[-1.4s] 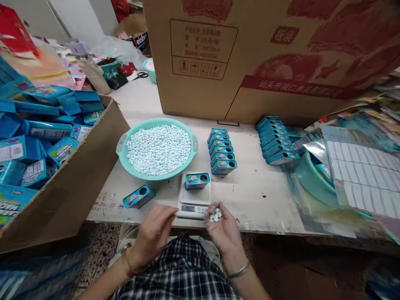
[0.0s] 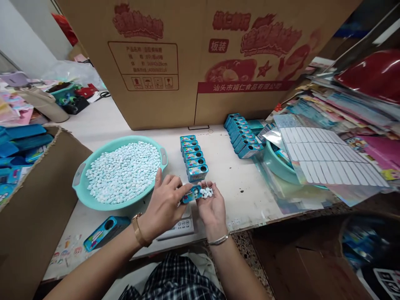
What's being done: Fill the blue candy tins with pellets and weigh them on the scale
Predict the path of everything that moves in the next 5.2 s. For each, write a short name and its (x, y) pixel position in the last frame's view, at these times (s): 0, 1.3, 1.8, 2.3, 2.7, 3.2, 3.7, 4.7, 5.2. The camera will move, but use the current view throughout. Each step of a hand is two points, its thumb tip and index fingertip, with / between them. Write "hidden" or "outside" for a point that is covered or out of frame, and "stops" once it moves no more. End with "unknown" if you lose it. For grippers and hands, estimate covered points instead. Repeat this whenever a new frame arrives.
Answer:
blue candy tin: (191, 195) (164, 200) (174, 197) (206, 185) (199, 181) stops
blue candy tin: (106, 232) (106, 232) (106, 232) (106, 232) (106, 232) (116, 234) (157, 199) (158, 201) (169, 195)
handful of candy pellets: (206, 193) (230, 200) (235, 200) (239, 201) (236, 202) (209, 198) (220, 202) (213, 195) (172, 186)
left hand: (185, 196)/(193, 187) (166, 205)/(156, 174) (172, 202)/(172, 179) (205, 189)/(207, 181) (137, 202)/(108, 184) (122, 234)/(123, 222) (145, 208)/(115, 184) (156, 215)/(151, 194) (172, 199)/(174, 186)
right hand: (213, 183)/(211, 182) (234, 192)/(235, 192) (237, 191)/(239, 193) (241, 193)/(244, 194) (239, 194)/(242, 195) (209, 186)/(212, 187) (222, 191)/(223, 192) (214, 180)/(213, 184) (178, 166)/(175, 172)

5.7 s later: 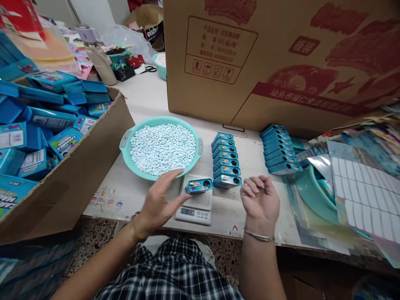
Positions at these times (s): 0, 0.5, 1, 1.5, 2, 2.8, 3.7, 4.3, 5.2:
blue candy tin: (199, 186) (199, 186) (202, 186) (235, 191) (239, 189) hidden hidden (227, 197) (227, 197)
blue candy tin: hidden hidden hidden hidden hidden outside outside (146, 217) (112, 152)
blue candy tin: hidden hidden hidden hidden hidden hidden outside (194, 171) (110, 139)
left hand: (188, 193)/(185, 171) (165, 202)/(165, 189) (197, 195)/(199, 178) (231, 196)/(235, 188) (241, 194)/(240, 193) outside outside (147, 246)/(147, 208) (117, 158)/(99, 134)
right hand: (264, 176)/(266, 181) (250, 184)/(243, 190) (248, 179)/(240, 187) (288, 203)/(275, 208) (287, 204)/(274, 208) (153, 156)/(153, 151) unknown

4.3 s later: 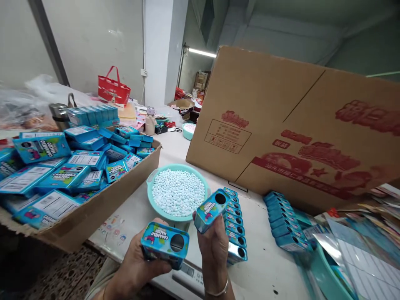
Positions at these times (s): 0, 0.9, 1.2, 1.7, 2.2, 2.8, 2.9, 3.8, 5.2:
blue candy tin: (164, 244) (152, 182) (173, 189) (175, 185) (173, 179) (175, 176) (175, 181) (178, 187) (175, 179)
blue candy tin: (211, 210) (156, 172) (175, 181) (178, 178) (176, 173) (179, 170) (179, 174) (180, 180) (177, 172)
handful of candy pellets: hidden hidden hidden (186, 181) (182, 174) (184, 171) (183, 173) hidden (181, 175)
left hand: (171, 262)/(172, 232) (157, 187)/(150, 169) (168, 196)/(171, 182) (177, 192)/(175, 175) (177, 186)/(172, 170) (177, 186)/(174, 170) (176, 186)/(173, 170) (175, 193)/(177, 181) (176, 185)/(174, 172)
right hand: (218, 213)/(216, 195) (165, 195)/(160, 189) (185, 181)/(185, 175) (187, 169)/(185, 171) (181, 164)/(181, 167) (189, 155)/(181, 163) (190, 155)/(181, 163) unknown

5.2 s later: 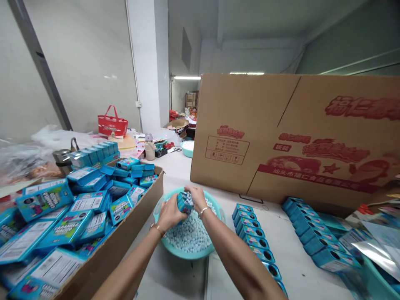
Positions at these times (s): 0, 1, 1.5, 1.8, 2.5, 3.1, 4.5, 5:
blue candy tin: (268, 271) (268, 271) (268, 271) (268, 271) (268, 271) (268, 271) outside hidden
blue candy tin: (182, 205) (187, 208) (171, 217) (174, 216) (212, 279) (238, 272) stops
blue candy tin: (184, 197) (186, 199) (171, 205) (175, 205) (215, 257) (235, 259) stops
row of blue candy tins: (255, 242) (255, 242) (255, 242) (255, 242) (255, 242) (255, 242) outside outside
left hand: (185, 213)/(180, 197) (191, 216)/(185, 200) (179, 224)/(170, 206) (180, 224)/(173, 202) (220, 297)/(210, 246) outside/(212, 262) (311, 298)/outside (385, 279)/(356, 268)
right hand: (186, 186)/(185, 189) (189, 188)/(187, 192) (186, 232)/(185, 224) (193, 208)/(191, 206) (262, 263)/(255, 260) outside/(317, 298) outside unknown

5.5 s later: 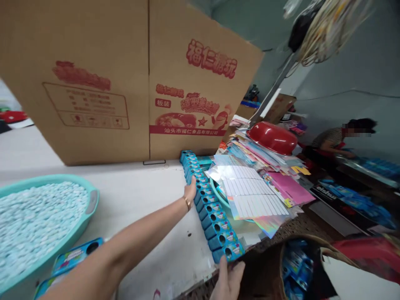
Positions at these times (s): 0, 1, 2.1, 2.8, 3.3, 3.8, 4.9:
blue candy tin: (53, 285) (62, 286) outside outside stops
blue candy tin: (78, 255) (79, 258) (84, 259) (84, 259) (84, 259) (90, 253) (39, 273)
row of blue candy tins: (214, 222) (216, 231) stops
handful of candy pellets: hidden hidden hidden (9, 222) (68, 205) (94, 232) (130, 225)
right hand: (225, 259)/(248, 258) (103, 256)/(105, 236) (72, 221)/(74, 209) outside/(3, 229) (67, 189)/(58, 195) (99, 208)/(99, 215) (132, 206)/(132, 209)

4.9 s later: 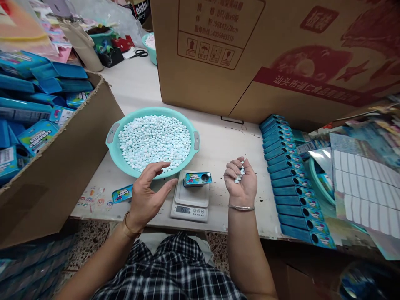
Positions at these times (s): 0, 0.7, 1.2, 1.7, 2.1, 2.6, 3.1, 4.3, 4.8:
blue candy tin: (198, 179) (201, 179) (205, 174) (204, 175) (201, 179) (205, 179) (201, 178) (240, 140) (240, 140)
handful of candy pellets: (240, 172) (228, 168) (223, 166) (223, 167) (257, 174) (256, 180) (258, 181) (263, 196) (199, 169)
left hand: (175, 179)/(172, 165) (201, 186)/(207, 174) (215, 173)/(213, 172) (210, 174)/(213, 173) (189, 166)/(193, 159) (205, 189)/(214, 170) (203, 185)/(210, 163) (175, 148)/(165, 106) (136, 200)/(134, 191)
right hand: (243, 157)/(245, 160) (238, 152)/(234, 154) (235, 150)/(227, 152) (233, 149)/(227, 152) (263, 158)/(261, 160) (263, 163)/(261, 167) (266, 167)/(262, 169) (265, 185)/(266, 184) (199, 153)/(200, 155)

